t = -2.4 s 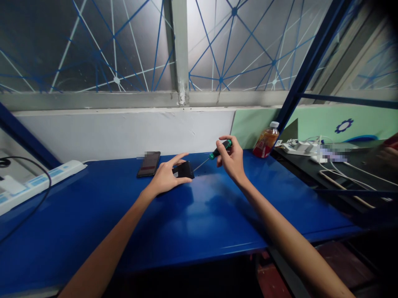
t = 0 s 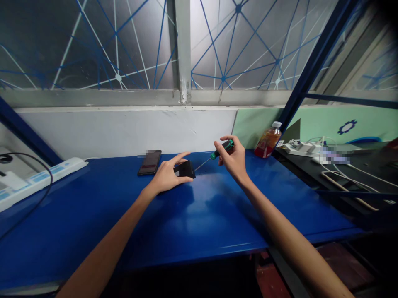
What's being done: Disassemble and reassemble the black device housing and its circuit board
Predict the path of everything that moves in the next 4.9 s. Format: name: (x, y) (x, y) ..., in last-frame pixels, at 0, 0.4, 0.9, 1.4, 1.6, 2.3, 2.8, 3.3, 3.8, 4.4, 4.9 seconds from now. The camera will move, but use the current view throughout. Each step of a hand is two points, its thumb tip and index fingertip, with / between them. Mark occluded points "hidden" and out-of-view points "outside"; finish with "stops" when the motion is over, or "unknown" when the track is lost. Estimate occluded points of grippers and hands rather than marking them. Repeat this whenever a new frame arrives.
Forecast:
black rectangular device housing: (176, 175) (176, 176) (175, 175) (176, 175) (176, 175) (176, 175) (174, 180) (174, 181) (174, 183) (174, 191) (179, 193)
left hand: (192, 179)/(190, 153) (192, 178)/(190, 153) (192, 178)/(189, 153) (191, 178)/(189, 153) (191, 177)/(189, 153) (191, 177)/(189, 152) (192, 187)/(193, 164) (190, 185)/(193, 167) (191, 183)/(190, 168) (191, 179)/(184, 173) (193, 177)/(189, 171)

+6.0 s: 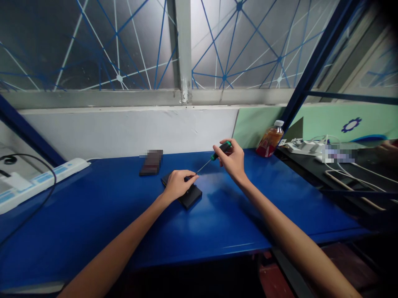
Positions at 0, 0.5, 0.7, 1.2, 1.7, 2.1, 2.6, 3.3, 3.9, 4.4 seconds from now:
black rectangular device housing: (182, 190) (182, 190) (182, 190) (182, 190) (182, 190) (180, 189) (179, 180) stops
green and black screwdriver: (215, 156) (214, 157) (213, 158) (211, 159) (216, 156) (221, 152) (222, 150) (220, 152) (216, 152) (215, 151)
left hand: (198, 176)/(198, 178) (198, 176)/(199, 178) (198, 176)/(198, 177) (197, 176)/(199, 180) (187, 201)/(196, 180) (191, 205)/(192, 184) (193, 188)/(190, 171) (193, 188)/(190, 171) (192, 187)/(188, 171) (191, 186)/(188, 170)
right hand: (216, 147)/(220, 145) (215, 148)/(219, 146) (214, 148)/(219, 146) (211, 151)/(216, 147) (217, 146)/(222, 143) (222, 142)/(228, 140) (225, 140)/(231, 138) (222, 142)/(228, 139) (223, 142)/(225, 139) (222, 143)/(223, 139)

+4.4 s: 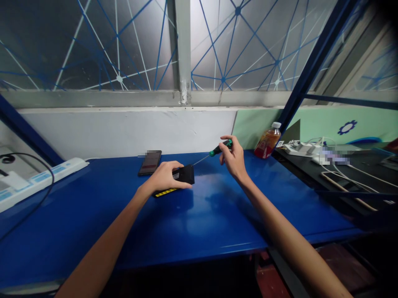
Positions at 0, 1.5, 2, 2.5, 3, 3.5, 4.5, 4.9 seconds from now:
black rectangular device housing: (175, 180) (175, 181) (175, 181) (175, 182) (177, 183) (175, 186) (174, 185) (174, 189)
green and black screwdriver: (213, 152) (215, 153) (215, 153) (215, 154) (215, 162) (213, 168) (212, 170) (214, 174)
left hand: (189, 186)/(186, 171) (189, 186)/(187, 172) (190, 187)/(187, 173) (191, 187)/(186, 173) (194, 193)/(187, 175) (193, 195)/(187, 180) (193, 196)/(186, 181) (193, 199)/(189, 179)
right hand: (220, 144)/(221, 140) (218, 144)/(224, 139) (218, 147)/(224, 137) (219, 145)/(223, 139) (216, 152)/(222, 157) (217, 162)/(222, 164) (214, 168)/(221, 172) (216, 172)/(222, 170)

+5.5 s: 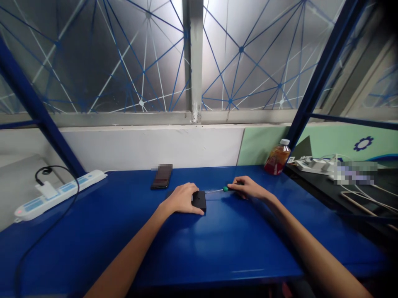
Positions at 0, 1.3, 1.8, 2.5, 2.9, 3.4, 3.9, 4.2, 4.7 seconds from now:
left hand: (205, 216)/(201, 194) (206, 215)/(200, 194) (206, 215)/(200, 194) (206, 215)/(201, 194) (206, 215)/(201, 194) (210, 214)/(207, 192) (214, 211)/(212, 192) (214, 212)/(213, 192) (209, 196)/(209, 195)
right hand: (229, 186)/(235, 190) (228, 185)/(232, 189) (229, 188)/(238, 192) (229, 183)/(238, 192) (229, 188)/(237, 192) (231, 178)/(239, 188) stops

